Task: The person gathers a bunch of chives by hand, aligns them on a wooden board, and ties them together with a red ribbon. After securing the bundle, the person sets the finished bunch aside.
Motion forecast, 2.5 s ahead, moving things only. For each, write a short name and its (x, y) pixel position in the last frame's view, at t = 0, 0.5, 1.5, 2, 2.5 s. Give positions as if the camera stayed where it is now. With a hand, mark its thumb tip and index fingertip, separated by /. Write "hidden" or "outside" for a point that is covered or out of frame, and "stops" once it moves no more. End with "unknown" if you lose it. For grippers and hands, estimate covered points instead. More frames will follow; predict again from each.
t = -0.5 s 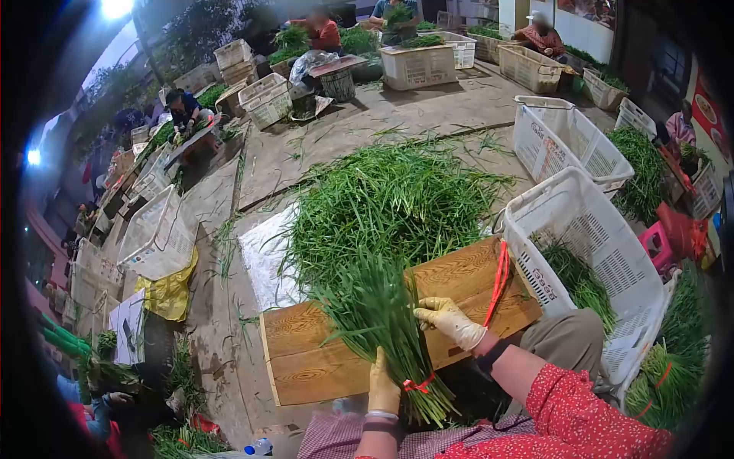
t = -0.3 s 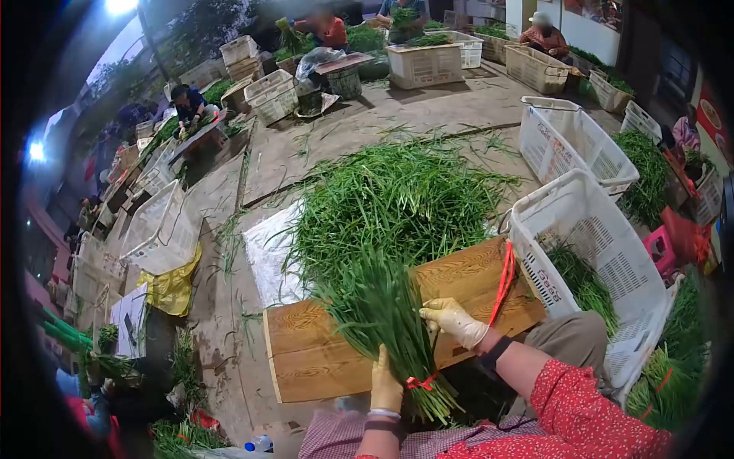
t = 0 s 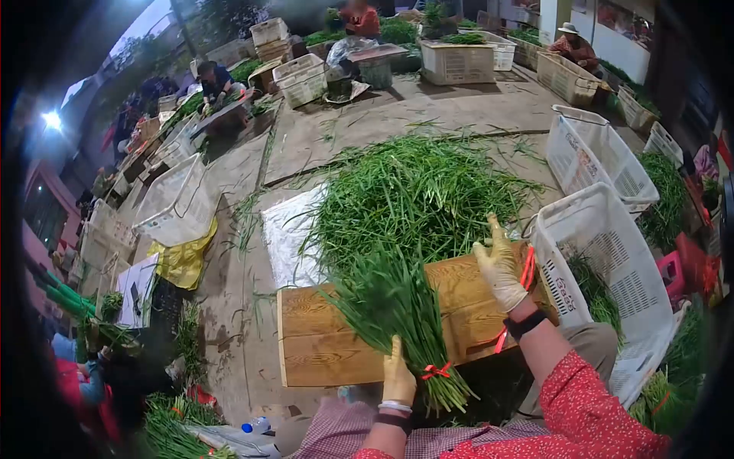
left hand: (407, 364)/(393, 334) (406, 363)/(398, 340) (413, 345)/(408, 341) (416, 345)/(409, 340) (416, 359)/(404, 344)
right hand: (469, 252)/(485, 221) (418, 321)/(407, 290) (409, 286)/(410, 278) (415, 277)/(414, 281) (472, 208)/(458, 214)

